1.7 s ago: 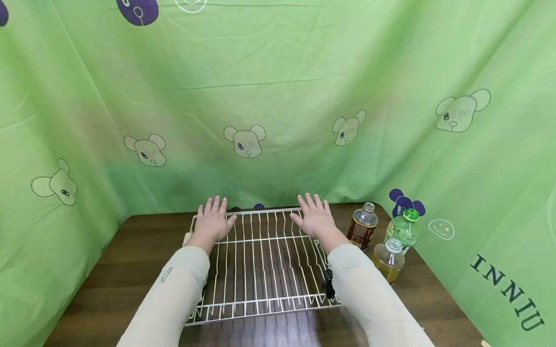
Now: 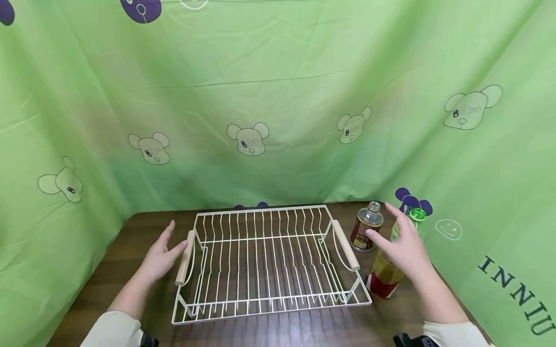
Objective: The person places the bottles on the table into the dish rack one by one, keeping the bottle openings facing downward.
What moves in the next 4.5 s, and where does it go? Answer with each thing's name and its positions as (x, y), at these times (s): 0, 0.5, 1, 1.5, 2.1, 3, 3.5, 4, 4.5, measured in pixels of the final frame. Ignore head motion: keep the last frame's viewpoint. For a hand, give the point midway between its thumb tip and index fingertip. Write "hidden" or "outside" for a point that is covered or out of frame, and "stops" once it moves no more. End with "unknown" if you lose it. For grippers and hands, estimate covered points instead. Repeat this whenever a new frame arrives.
plastic bottle with red and gold label: (385, 273) (385, 273) (385, 273) (387, 269) (387, 268) (376, 245) (364, 223) (339, 212) (313, 214)
left hand: (194, 231) (201, 248) stops
right hand: (392, 214) (412, 236) (416, 256) (411, 261) (409, 262) (401, 236) (387, 213) (358, 205) (329, 212)

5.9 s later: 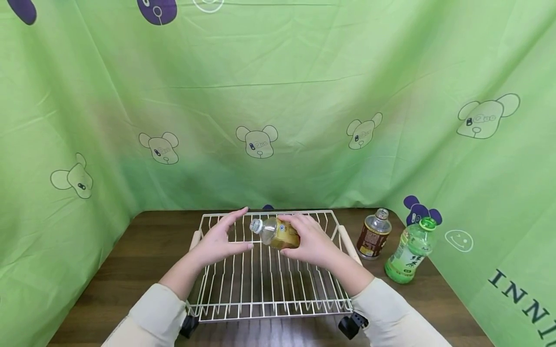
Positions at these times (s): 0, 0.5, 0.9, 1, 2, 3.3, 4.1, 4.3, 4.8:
plastic bottle with red and gold label: (280, 233) (273, 240) (272, 241) (272, 240) (261, 232) (258, 217) (266, 223) stops
left hand: (265, 226) (280, 234) (281, 239) (280, 239) (257, 229) (251, 231) (267, 242) (270, 244) (264, 239)
right hand: (294, 234) (286, 240) (284, 241) (284, 242) (293, 223) (302, 217) (299, 213) stops

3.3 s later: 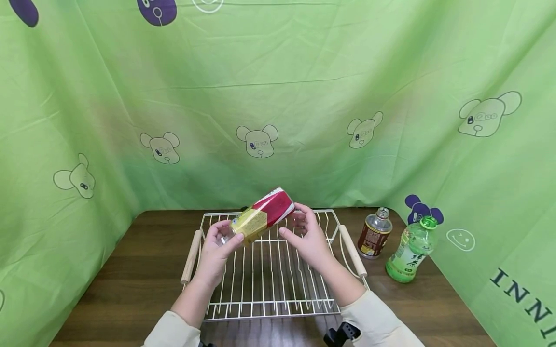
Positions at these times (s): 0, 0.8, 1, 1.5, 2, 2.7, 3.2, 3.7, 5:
plastic bottle with red and gold label: (259, 217) (266, 222) (268, 226) (268, 223) (264, 214) (245, 212) (234, 220) (232, 229) (230, 234)
left hand: (252, 230) (267, 241) (271, 243) (265, 239) (212, 224) (212, 242) unknown
right hand: (302, 217) (300, 213) (299, 212) (298, 210) (292, 199) (271, 195) (257, 203) (254, 210) (254, 212)

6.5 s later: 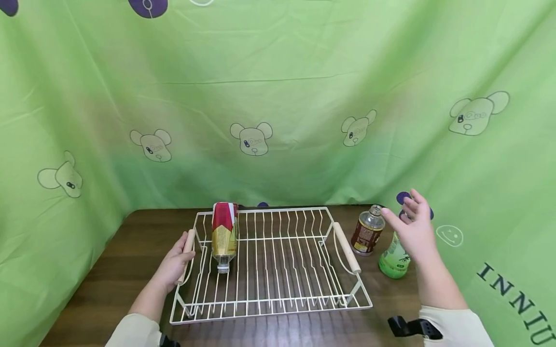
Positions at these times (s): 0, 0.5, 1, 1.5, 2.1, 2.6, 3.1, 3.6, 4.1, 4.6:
green plastic tea bottle: (399, 252) (399, 252) (404, 248) (404, 247) (406, 243) (403, 235) (377, 221) (354, 217) (332, 209) (313, 208)
right hand: (414, 197) (439, 218) (433, 235) (429, 237) (428, 231) (422, 221) (393, 208) (367, 204) (344, 201) (323, 203)

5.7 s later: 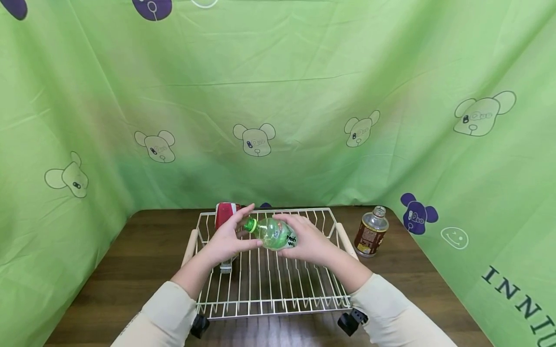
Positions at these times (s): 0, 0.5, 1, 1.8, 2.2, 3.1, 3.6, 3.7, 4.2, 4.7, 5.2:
green plastic tea bottle: (280, 235) (278, 243) (278, 245) (266, 229) (256, 219) (259, 214) (269, 219) (271, 220) stops
left hand: (273, 223) (278, 238) (279, 241) (255, 230) (244, 227) (247, 228) (264, 239) (266, 241) (274, 246) (276, 247) (246, 232)
right hand: (290, 235) (287, 243) (285, 244) (303, 218) (309, 216) (309, 216) (311, 213) (309, 213) (306, 215) (304, 214) (300, 209)

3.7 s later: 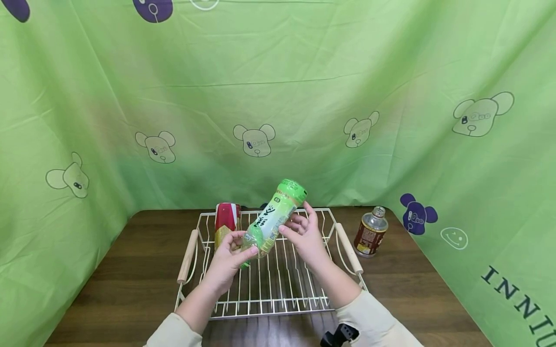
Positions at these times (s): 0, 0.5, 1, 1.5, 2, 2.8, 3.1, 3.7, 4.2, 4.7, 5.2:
green plastic tea bottle: (271, 221) (275, 223) (278, 223) (275, 220) (270, 221) (266, 222) (265, 224) (263, 229) stops
left hand: (266, 241) (273, 246) (276, 247) (246, 232) (207, 226) (208, 244) stops
right hand: (309, 213) (305, 215) (304, 214) (299, 209) (291, 208) (285, 209) (284, 211) (282, 216) (281, 216) (287, 211) (314, 196)

